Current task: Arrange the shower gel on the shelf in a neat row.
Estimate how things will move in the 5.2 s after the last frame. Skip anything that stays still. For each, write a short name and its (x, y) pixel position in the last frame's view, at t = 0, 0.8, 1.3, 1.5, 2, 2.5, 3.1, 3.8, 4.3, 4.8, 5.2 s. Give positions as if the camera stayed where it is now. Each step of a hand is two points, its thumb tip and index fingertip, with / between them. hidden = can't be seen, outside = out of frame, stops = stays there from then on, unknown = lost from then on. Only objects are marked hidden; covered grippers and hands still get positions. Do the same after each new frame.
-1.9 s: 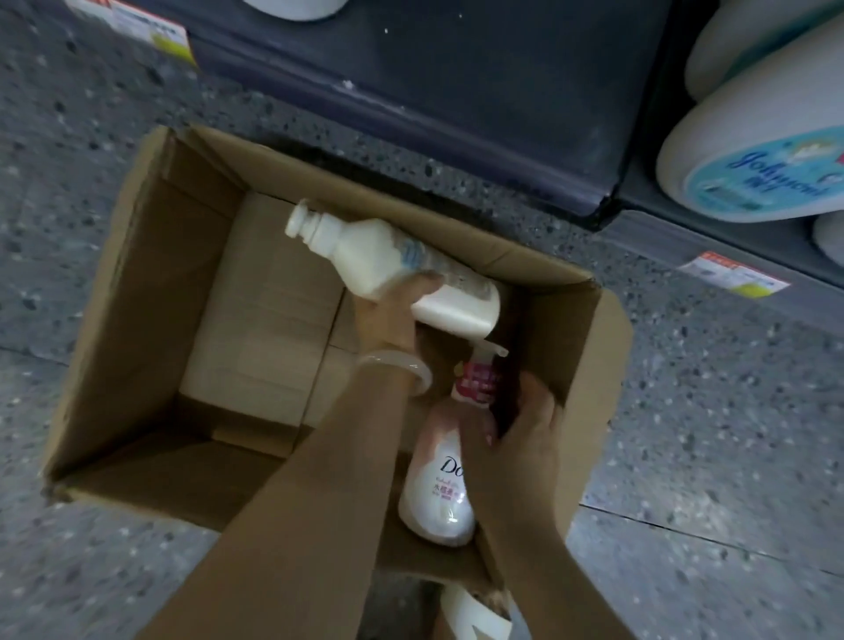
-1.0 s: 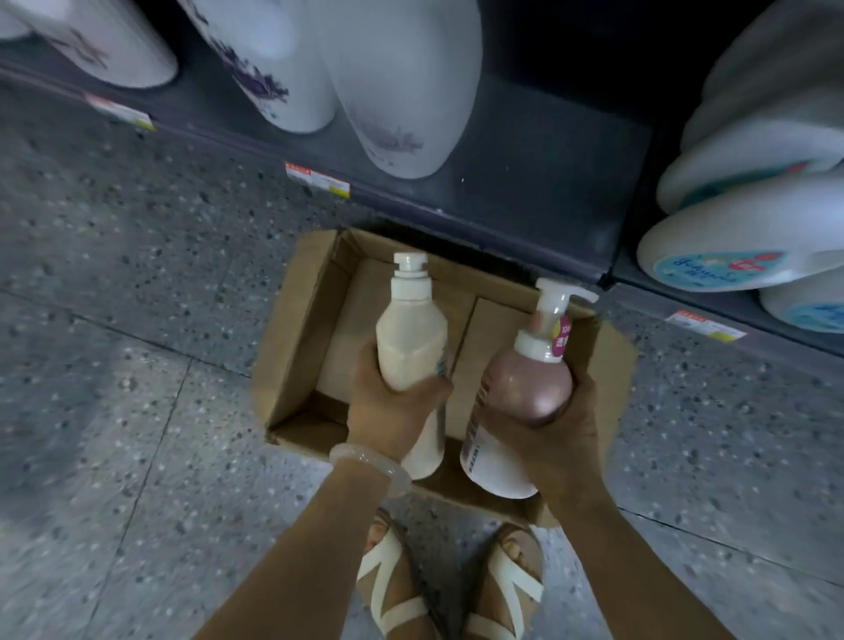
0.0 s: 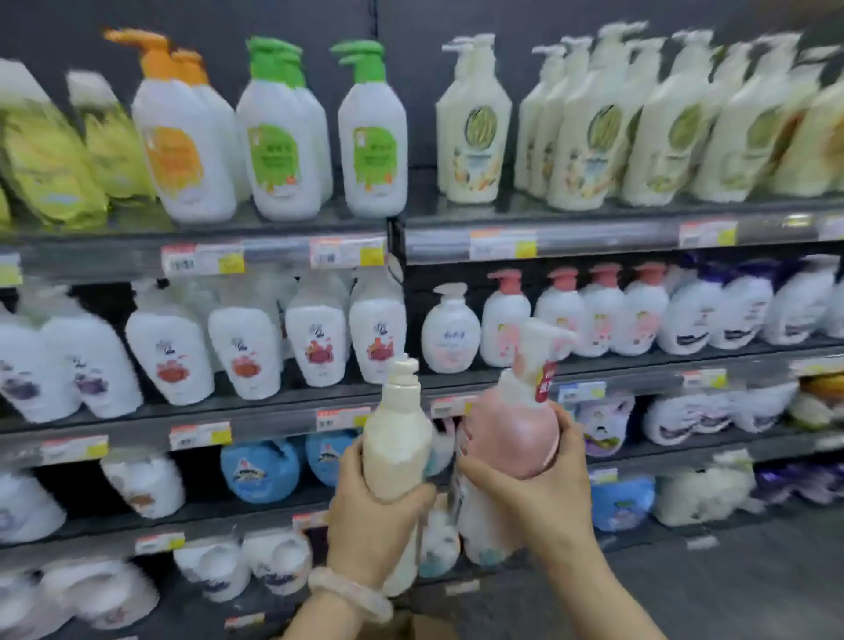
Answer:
white Kuyura pump bottle with blue label: (397, 468) outside outside outside outside outside outside outside outside outside (824, 123)
pink Dove pump bottle: (506, 462) outside outside outside outside outside outside outside outside stops
left hand: (437, 484)/(386, 431) outside outside outside outside outside outside outside outside outside (838, 132)/(801, 120)
right hand: (460, 467)/(533, 406) outside outside outside outside outside outside outside outside outside outside

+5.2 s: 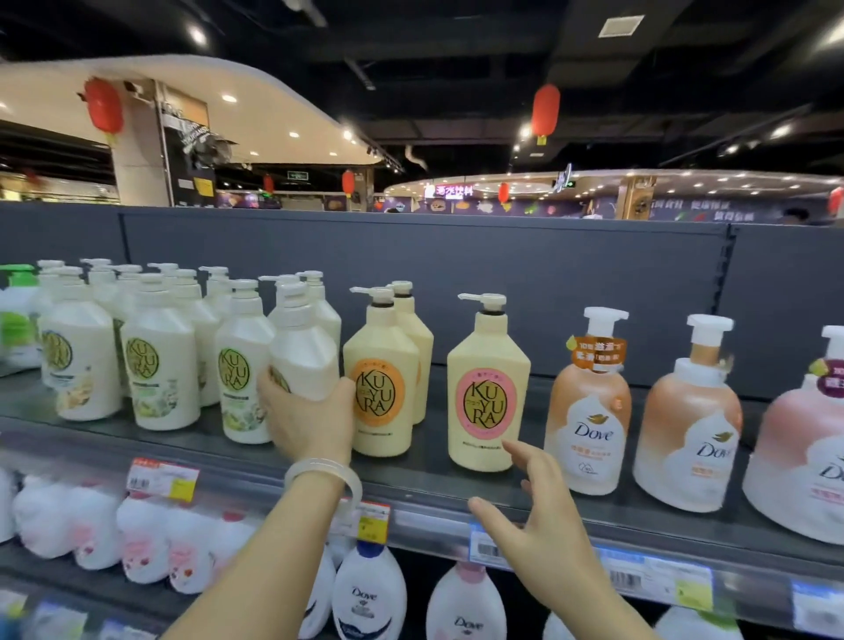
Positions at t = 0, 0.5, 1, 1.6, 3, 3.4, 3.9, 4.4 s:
white Kuyura pump bottle with blue label: (303, 369) (312, 379) (312, 385) (270, 359) (9, 339) outside outside (1, 339)
white Kuyura pump bottle with blue label: (80, 354) (80, 354) (80, 354) (80, 354) (80, 354) (97, 348) (82, 353) (103, 362)
left hand: (347, 381)/(271, 361) (347, 393)/(270, 365) (333, 441)/(276, 397) (315, 413)/(254, 373) (48, 382)/outside (81, 392)/(88, 356) (56, 400)/(50, 365) (41, 381)/outside
right hand: (468, 494)/(491, 433) (422, 499)/(440, 439) (349, 486)/(362, 438) (298, 466)/(297, 400) (76, 414)/(85, 375) (84, 383)/(122, 356) (61, 384)/(94, 362) (131, 391)/(214, 345)

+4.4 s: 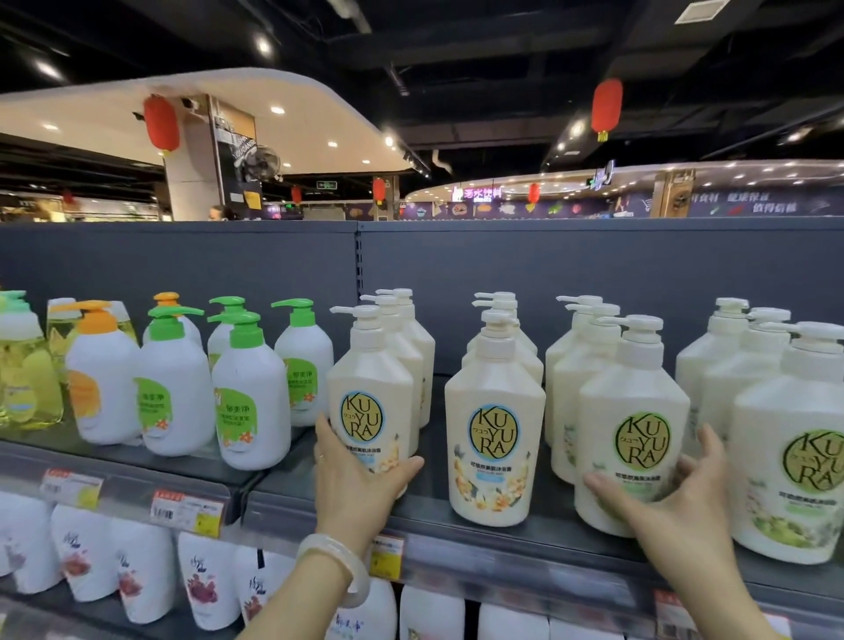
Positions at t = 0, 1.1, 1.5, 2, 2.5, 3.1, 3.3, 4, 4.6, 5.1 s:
white Kuyura pump bottle with blue label: (369, 406) (478, 423) stops
white Kuyura pump bottle with green label: (795, 455) (795, 455) (785, 441) (789, 465) stops
left hand: (423, 462)/(336, 405) (767, 603)/(754, 492) (807, 574)/(741, 484) outside/(775, 485) outside outside outside outside outside outside
right hand: (580, 481)/(686, 413) (740, 507)/outside (731, 486)/(809, 469) outside outside outside outside outside outside outside

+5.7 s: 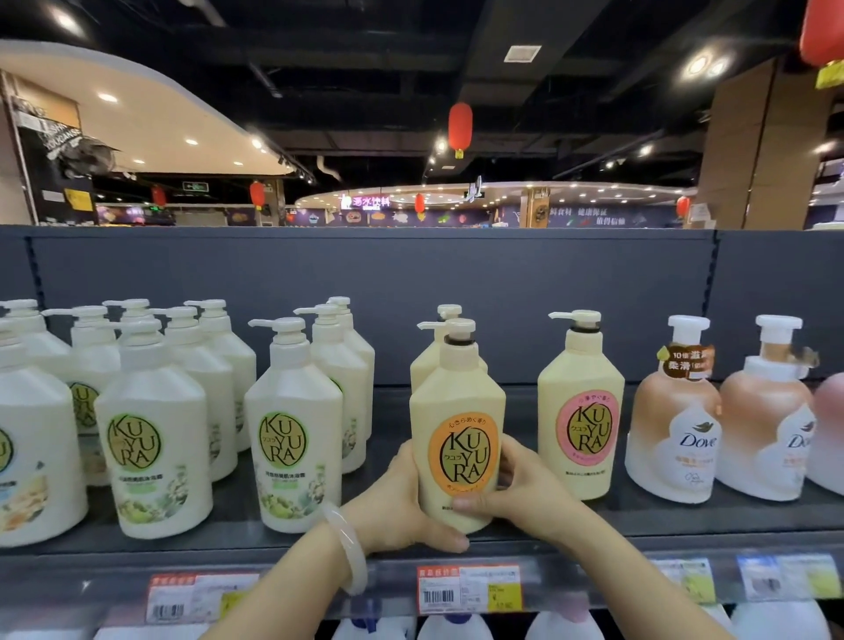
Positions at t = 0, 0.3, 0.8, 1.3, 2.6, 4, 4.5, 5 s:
cream Kuyura pump bottle with pink label: (580, 416) (580, 416) (580, 416) (580, 416) (575, 416) (597, 433) stops
left hand: (463, 543)/(450, 442) (422, 544)/(415, 443) (342, 484)/(257, 422) (359, 500)/(265, 429) (518, 571)/(401, 469) (474, 504)/(447, 475) (495, 499)/(433, 448) (474, 501)/(387, 429)
right hand: (448, 504)/(458, 442) (450, 503)/(462, 442) (448, 515)/(471, 437) (447, 520)/(477, 432) (541, 473)/(637, 415) (552, 497)/(629, 442) (547, 502)/(655, 442) (562, 507)/(638, 450)

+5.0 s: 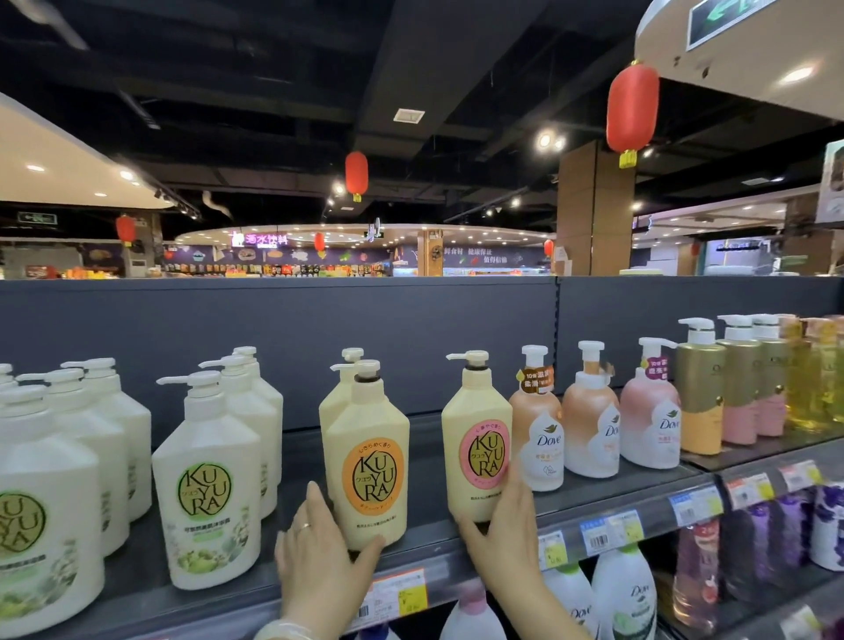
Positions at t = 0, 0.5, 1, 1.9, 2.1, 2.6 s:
left hand: (382, 519)/(298, 468) (383, 581)/(341, 520) (587, 443)/(501, 426) (620, 478)/(583, 439) (648, 477)/(595, 438) (651, 496)/(598, 449)
right hand: (454, 511)/(507, 453) (546, 475)/(588, 449) (578, 452)/(618, 400) (641, 425)/(680, 393) (626, 432)/(654, 399) (648, 431)/(686, 395)

